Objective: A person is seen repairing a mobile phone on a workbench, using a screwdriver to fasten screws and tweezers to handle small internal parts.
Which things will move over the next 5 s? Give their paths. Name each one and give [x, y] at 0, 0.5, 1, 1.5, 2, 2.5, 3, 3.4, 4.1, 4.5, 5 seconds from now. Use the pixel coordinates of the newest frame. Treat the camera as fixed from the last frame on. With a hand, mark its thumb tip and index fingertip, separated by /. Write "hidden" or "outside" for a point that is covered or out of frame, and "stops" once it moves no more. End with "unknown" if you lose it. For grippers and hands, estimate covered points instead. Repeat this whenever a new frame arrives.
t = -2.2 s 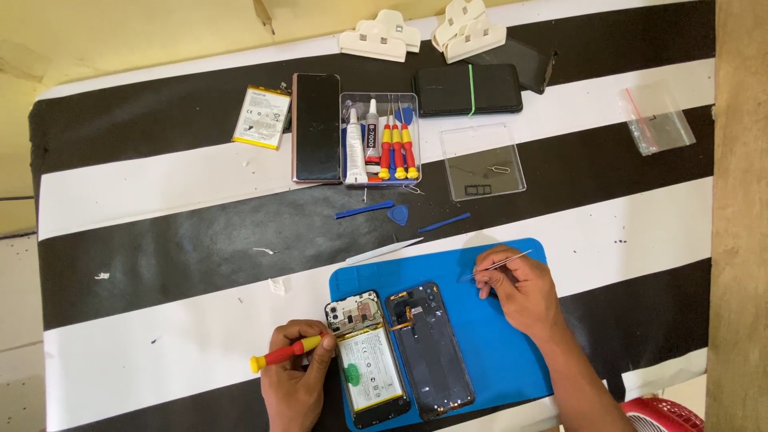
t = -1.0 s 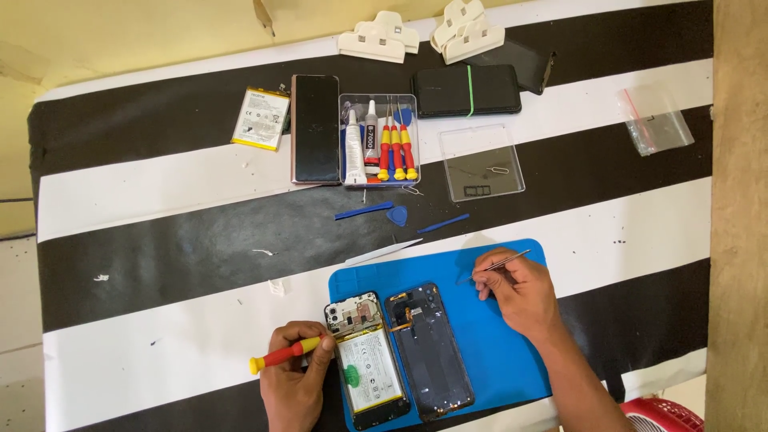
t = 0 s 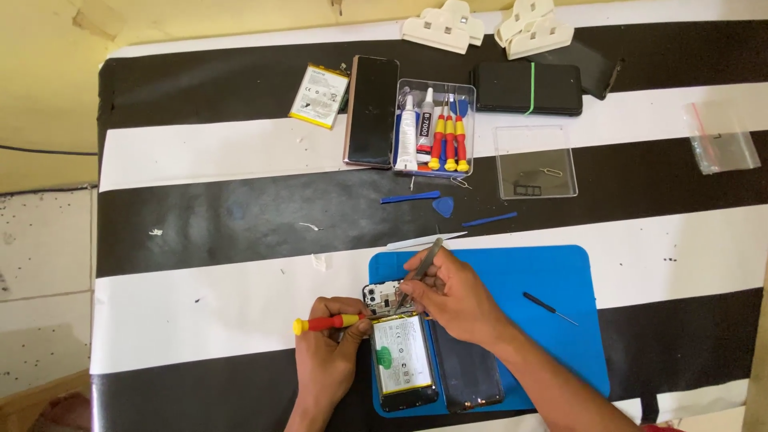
right hand: [404, 287]/[405, 273] [398, 290]/[402, 281] [397, 290]/[401, 283] [397, 291]/[401, 284] [398, 291]/[402, 282] [396, 294]/[403, 287] [396, 294]/[402, 285] [398, 292]/[404, 282] [396, 296]/[403, 289] stops

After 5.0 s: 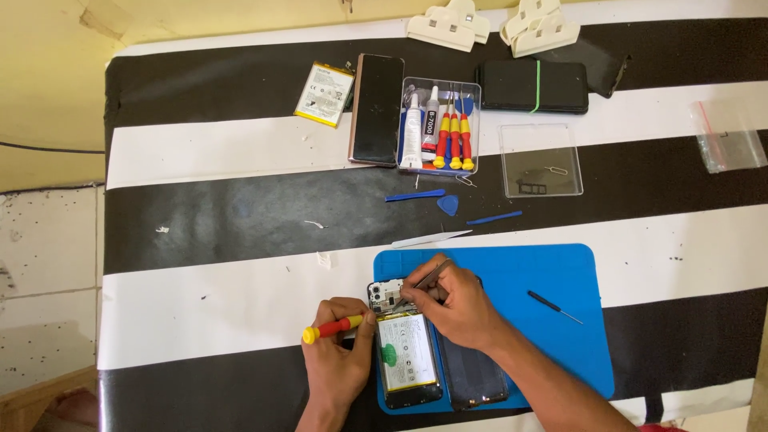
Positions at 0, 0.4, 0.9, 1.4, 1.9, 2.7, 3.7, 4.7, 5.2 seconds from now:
metal tweezers: [422, 284] [420, 286] [422, 285] [430, 315] [423, 352] [420, 356] [438, 335] stops
right hand: [404, 295]/[407, 289] [403, 297]/[405, 293] [403, 297]/[408, 289] [409, 326]/[421, 316] [401, 345]/[420, 350] [395, 345]/[416, 352] [413, 321]/[426, 337] stops

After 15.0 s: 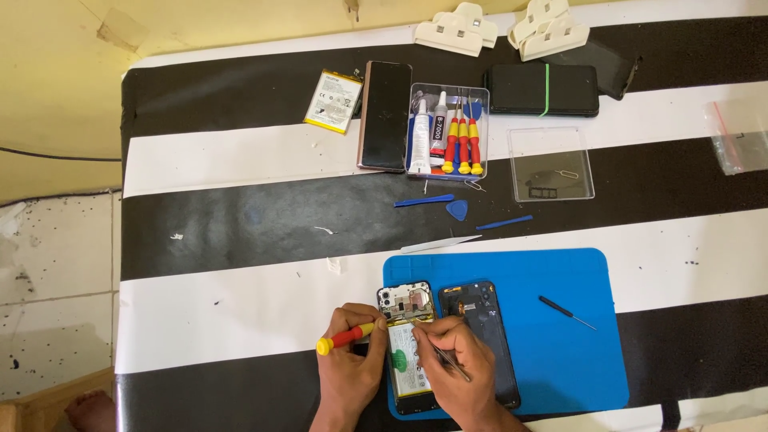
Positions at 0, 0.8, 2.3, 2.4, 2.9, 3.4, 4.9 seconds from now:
metal tweezers: [439, 352] [439, 352] [424, 364] stops
right hand: [416, 341]/[434, 348] [417, 341]/[431, 348] [405, 356]/[419, 362] [405, 357]/[418, 364] [401, 358]/[413, 364] [400, 360]/[412, 362] [400, 360]/[420, 369]

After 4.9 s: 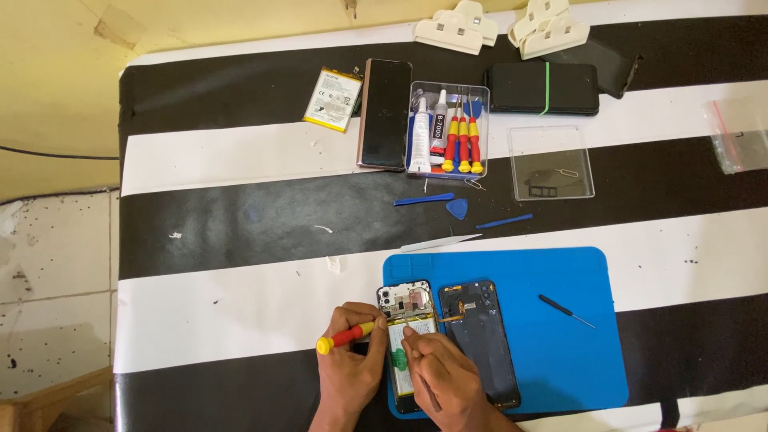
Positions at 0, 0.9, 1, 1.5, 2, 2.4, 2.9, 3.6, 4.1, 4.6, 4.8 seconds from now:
red and yellow screwdriver: [349, 335] [352, 330] [356, 333] [370, 337] [393, 303] [425, 301] [407, 308] [394, 316] stops
metal tweezers: [420, 367] [542, 267] [534, 265] stops
left hand: [382, 321]/[374, 324] [385, 320]/[375, 319] [388, 320]/[377, 320] [388, 330]/[387, 309] [384, 349]/[394, 319] stops
right hand: [400, 359]/[419, 368] [527, 281]/[553, 253] [527, 282]/[550, 245] [379, 335]/[363, 332] [405, 314]/[394, 287] [419, 315]/[426, 285] [414, 340]/[408, 312] [399, 328]/[388, 307] [398, 332]/[387, 303] [402, 332]/[383, 313] [400, 334]/[390, 313]

